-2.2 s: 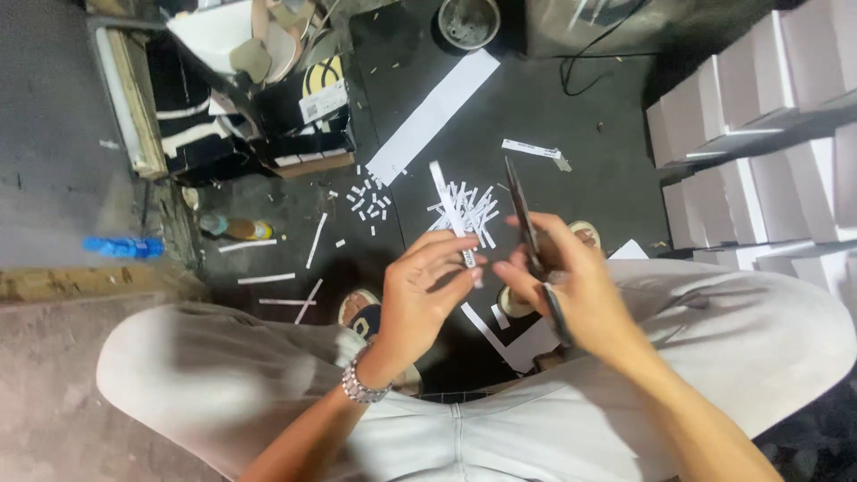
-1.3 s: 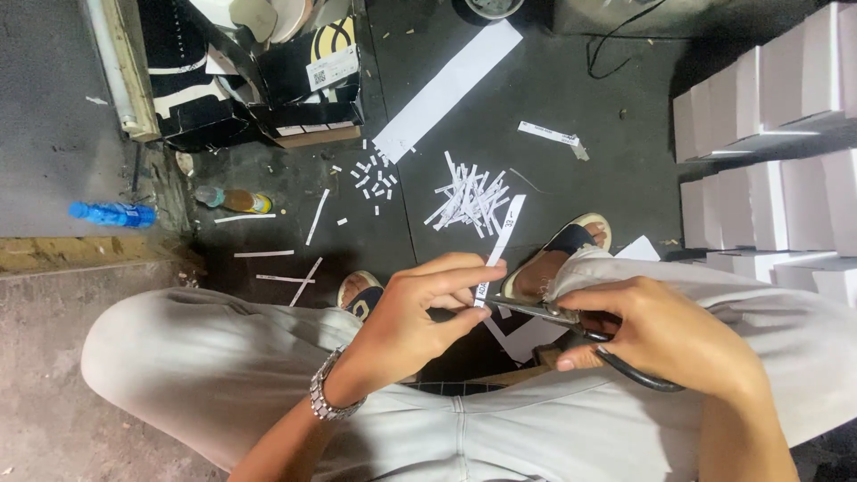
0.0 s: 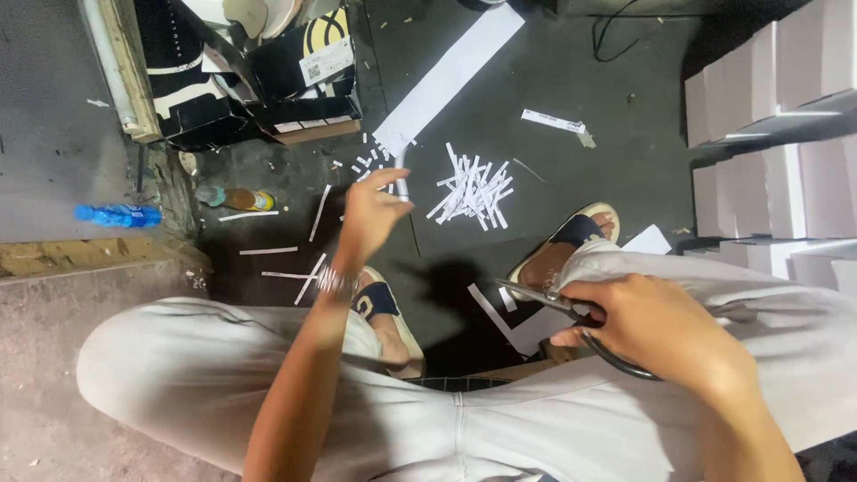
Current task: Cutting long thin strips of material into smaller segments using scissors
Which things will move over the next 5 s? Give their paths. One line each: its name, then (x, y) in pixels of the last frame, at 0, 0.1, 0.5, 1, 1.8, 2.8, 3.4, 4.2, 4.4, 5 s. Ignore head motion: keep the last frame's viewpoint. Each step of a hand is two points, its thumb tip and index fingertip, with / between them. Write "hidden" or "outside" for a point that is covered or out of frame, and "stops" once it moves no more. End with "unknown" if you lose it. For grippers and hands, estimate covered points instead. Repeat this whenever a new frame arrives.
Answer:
black-handled metal scissors: (573, 309) (569, 311) (555, 322) (552, 330) (558, 298) (600, 299) (600, 301) (592, 299) (591, 294) (593, 303)
thin white printed strip: (400, 171) (385, 174) (329, 156) hidden hidden hidden hidden hidden hidden hidden
thin white printed strip: (319, 213) (319, 213) (319, 213) (319, 213) (400, 163) (556, 201) (554, 200) (349, 138) (436, 168) hidden
left hand: (410, 206)/(410, 173) (397, 207)/(392, 182) (344, 187)/(348, 171) (355, 214)/(344, 195) (396, 162)/(401, 159) (518, 280)/(550, 224) (518, 280)/(548, 226) (351, 167)/(359, 155) (432, 188)/(437, 186) (309, 275)/(298, 265)
right hand: (550, 343)/(573, 317) (546, 342)/(563, 310) (550, 353)/(561, 322) (551, 357)/(562, 325) (549, 323)/(556, 290) (576, 343)/(593, 316) (576, 339)/(594, 321) (585, 327)/(598, 297) (583, 324)/(600, 293) (582, 334)/(610, 307)

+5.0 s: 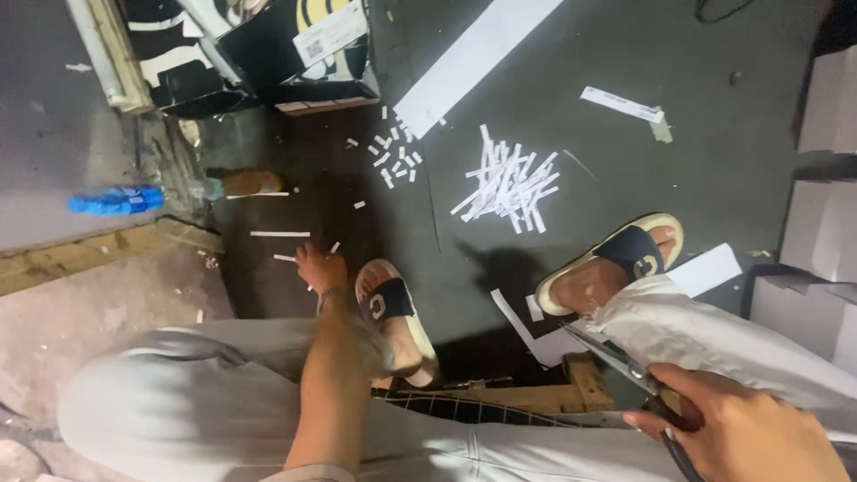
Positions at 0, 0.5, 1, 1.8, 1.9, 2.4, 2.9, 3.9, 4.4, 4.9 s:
black-handled metal scissors: (645, 382) (635, 385) (632, 382) (664, 389) (657, 400) (673, 467) (652, 464) (647, 465) (651, 471) (652, 452)
thin white printed strip: (329, 257) (327, 263) (360, 266) (547, 283) (549, 322) (526, 383) (560, 411) (575, 427) (578, 431) (419, 205)
left hand: (327, 259)/(316, 247) (330, 261)/(308, 258) (317, 260)/(317, 259) (547, 282)/(561, 229) (548, 320)/(573, 268) (532, 401)/(549, 375) (508, 440)/(577, 421) (520, 452)/(586, 440) (523, 457)/(590, 443) (413, 221)/(435, 182)
right hand: (627, 422)/(666, 387) (608, 417)/(647, 392) (614, 420)/(643, 384) (615, 404)/(635, 361) (614, 428)/(634, 379) outside/(617, 430) outside/(640, 479) outside outside outside/(674, 481)

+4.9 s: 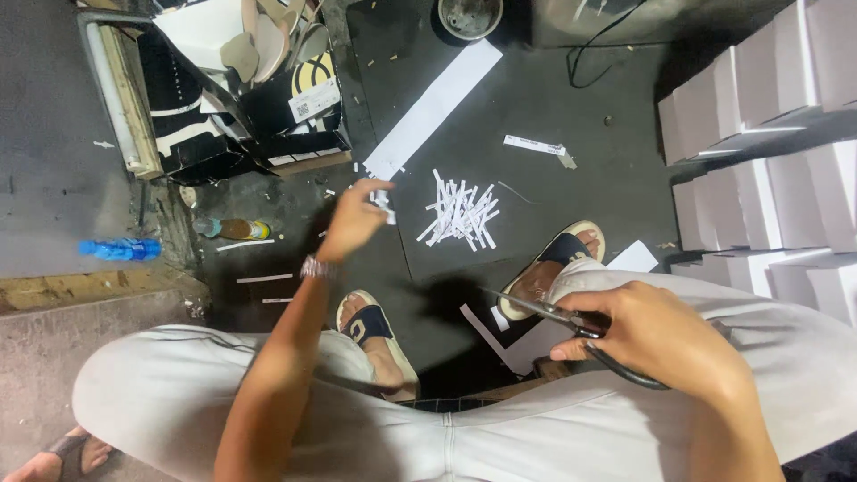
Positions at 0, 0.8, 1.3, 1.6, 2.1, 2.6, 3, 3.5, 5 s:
black-handled metal scissors: (569, 319) (560, 312) (545, 310) (545, 308) (531, 306) (539, 292) (580, 287) (572, 251) hidden
thin white printed strip: (264, 278) (264, 278) (264, 278) (259, 282) (288, 264) (382, 156) (458, 241) (522, 321) (371, 200)
left hand: (382, 218)/(396, 187) (387, 221)/(393, 217) (278, 279)/(268, 298) (281, 281)/(274, 290) (297, 273)/(297, 264) (397, 188)/(401, 170) (455, 297)/(469, 250) (476, 362)/(512, 326) (413, 211)/(393, 165)
right hand: (551, 358)/(589, 338) (545, 344)/(558, 310) (529, 339)/(554, 323) (525, 333)/(545, 319) (514, 337)/(529, 307) (524, 319)/(541, 301) (546, 307)/(561, 302) (528, 271)/(537, 235) unknown

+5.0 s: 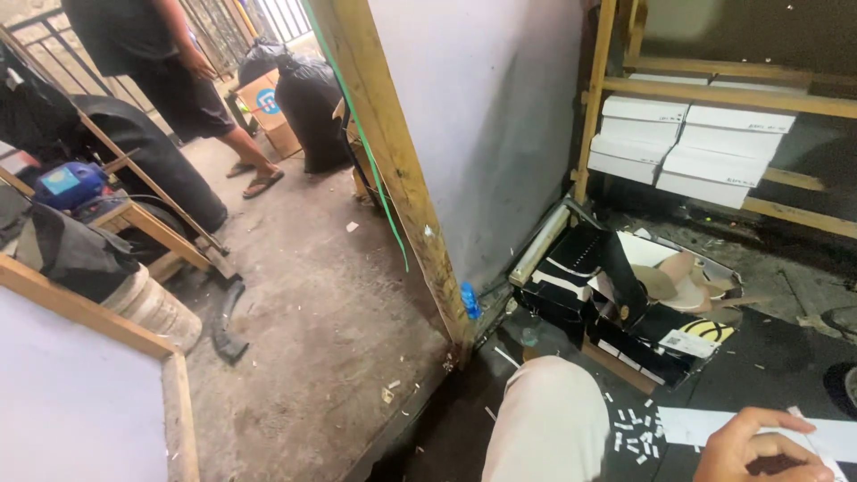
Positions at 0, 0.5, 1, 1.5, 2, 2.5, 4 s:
thin white printed strip: (814, 435) (811, 432) (808, 428) (783, 450) outside outside (760, 462)

